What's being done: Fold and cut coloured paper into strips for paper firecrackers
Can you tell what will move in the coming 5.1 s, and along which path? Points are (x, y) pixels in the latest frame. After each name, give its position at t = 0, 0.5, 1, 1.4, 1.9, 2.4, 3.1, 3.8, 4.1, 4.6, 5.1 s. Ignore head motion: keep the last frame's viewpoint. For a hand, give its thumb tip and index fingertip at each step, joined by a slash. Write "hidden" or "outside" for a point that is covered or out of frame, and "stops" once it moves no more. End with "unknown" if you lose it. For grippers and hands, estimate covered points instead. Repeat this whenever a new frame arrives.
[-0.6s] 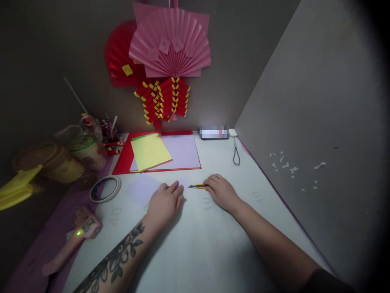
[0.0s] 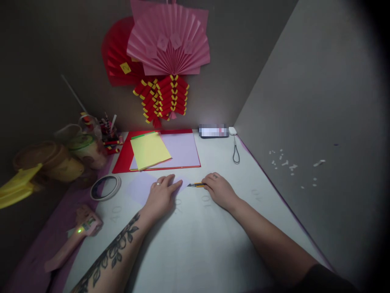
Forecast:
yellow craft knife: (202, 185) (201, 187) (201, 184) (200, 186) (199, 187) (198, 188) (195, 190) (191, 195) (188, 198) (214, 169) (222, 173)
left hand: (170, 192)/(182, 182) (171, 191)/(182, 182) (174, 192)/(179, 186) (171, 191)/(182, 183) (172, 191)/(182, 183) (170, 192)/(181, 183) (172, 191)/(182, 183) (172, 191)/(182, 183) (172, 191)/(182, 183) (174, 190)/(177, 183) (178, 194)/(176, 184)
right hand: (206, 185)/(202, 186) (206, 186)/(201, 187) (205, 184)/(201, 184) (203, 186)/(199, 186) (203, 186)/(199, 188) (203, 187)/(199, 189) (199, 189)/(195, 191) (195, 193)/(190, 194) (191, 197)/(187, 200) (217, 172)/(213, 170) (203, 183)/(203, 169)

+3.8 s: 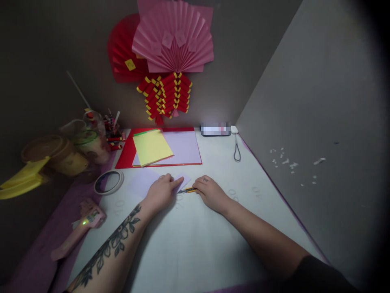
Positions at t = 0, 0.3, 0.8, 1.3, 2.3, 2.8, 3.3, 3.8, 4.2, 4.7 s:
yellow craft knife: (193, 190) (189, 193) (216, 166) (223, 170) stops
lilac paper strip: (180, 183) (181, 183) (181, 182) (180, 182) (187, 174) (188, 171) (183, 186) (181, 185) (181, 181) (181, 191)
lilac paper strip: hidden hidden hidden hidden (182, 186) (153, 179) (151, 185) stops
left hand: (174, 186)/(183, 179) (174, 186)/(183, 179) (176, 185)/(179, 179) (180, 190)/(178, 180) (176, 186)/(174, 176) (166, 176)/(161, 165) (180, 184)/(175, 194) (177, 182)/(171, 193) (180, 185)/(175, 194) (180, 184)/(179, 177)
right hand: (196, 189)/(192, 190) (192, 193)/(188, 196) (218, 170)/(214, 167) (204, 179)/(204, 167) (193, 175)/(195, 173) (196, 171)/(196, 175) (193, 179)/(192, 182) (191, 189)/(184, 188) (189, 185)/(189, 187) (186, 189)/(190, 192)

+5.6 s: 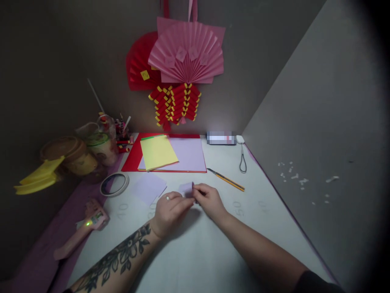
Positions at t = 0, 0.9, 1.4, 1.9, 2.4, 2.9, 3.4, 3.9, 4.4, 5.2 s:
lilac paper strip: (186, 190) (184, 194) (185, 191) (188, 201) (184, 193) (189, 195) (191, 192) (187, 192) stops
left hand: (188, 203)/(193, 201) (185, 194)/(184, 188) (183, 191)/(186, 186) (184, 196)/(185, 189) (178, 188)/(176, 186) (184, 202)/(190, 201) (185, 204)/(187, 200) (186, 196)/(185, 189) (180, 197)/(185, 192) (186, 194)/(184, 189)
right hand: (192, 190)/(189, 191) (193, 198)/(189, 194) (195, 193)/(194, 191) (197, 196)/(193, 188) (189, 199)/(186, 200) (194, 192)/(193, 198) (193, 191)/(192, 192) (190, 194)/(188, 194) stops

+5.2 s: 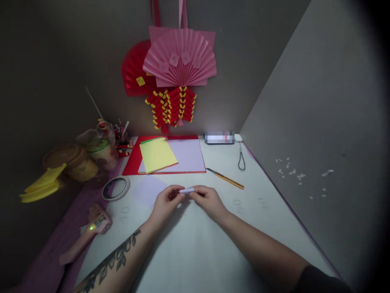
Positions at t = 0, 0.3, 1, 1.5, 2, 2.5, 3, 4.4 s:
lilac paper strip: (186, 191) (186, 190) (184, 197) (180, 200) (184, 192) (188, 186) (190, 192) (185, 191)
lilac paper strip: (156, 191) (156, 191) (156, 191) (157, 193) (158, 194) (159, 195) (180, 198) (185, 192)
lilac paper square: (149, 191) (149, 191) (149, 191) (149, 191) (149, 191) (154, 191) (169, 186) (174, 196)
left hand: (186, 194)/(184, 190) (185, 194)/(182, 188) (184, 191)/(184, 187) (179, 191)/(175, 185) (172, 185)/(170, 186) (153, 189)/(146, 177) (171, 188)/(168, 181) (174, 191)/(177, 189)
right hand: (190, 193)/(187, 193) (192, 191)/(189, 191) (190, 196)/(189, 195) (194, 203)/(188, 205) (191, 191)/(194, 194) (196, 186)/(199, 190) (192, 190)/(191, 188) (194, 190)/(192, 191)

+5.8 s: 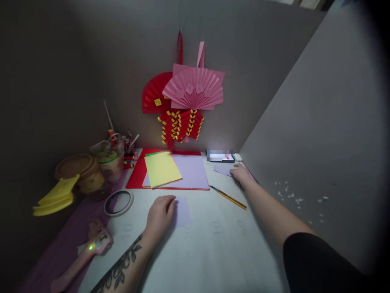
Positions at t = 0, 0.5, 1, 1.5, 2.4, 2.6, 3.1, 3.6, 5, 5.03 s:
lilac paper square: (179, 212) (179, 212) (186, 214) (194, 221) (189, 207) (189, 209) (191, 216) (194, 211) (224, 170) (224, 170)
left hand: (173, 201)/(176, 199) (170, 217)/(168, 203) (180, 210)/(177, 197) (190, 213)/(186, 200) (183, 204)/(182, 201) (187, 208)/(186, 200) (189, 213)/(191, 203) (192, 212)/(195, 209) (184, 212)/(187, 205) (184, 212)/(187, 205)
right hand: (231, 170)/(231, 166) (196, 232)/(189, 228) (206, 221)/(195, 219) (213, 215)/(206, 217) (209, 215)/(203, 215) (208, 218)/(202, 217) (210, 219)/(204, 220) (207, 208)/(212, 215) (186, 183)/(182, 175) (179, 186)/(174, 177)

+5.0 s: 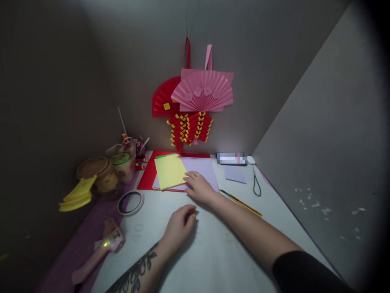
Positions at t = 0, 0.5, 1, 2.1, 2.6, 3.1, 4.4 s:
yellow paper sheet: (171, 171) (176, 176) (195, 212) (199, 199) (202, 202) (202, 203) (196, 191)
left hand: (193, 216)/(197, 209) (172, 196)/(183, 197) (186, 207)/(180, 190) (190, 222)/(192, 222) (197, 234)/(201, 235) (183, 234)/(181, 240) (194, 228)/(199, 218)
right hand: (188, 189)/(183, 180) (187, 189)/(184, 191) (210, 240)/(212, 245) (218, 226)/(210, 223) (218, 237)/(208, 230) (230, 236)/(226, 237) (207, 230)/(193, 211)

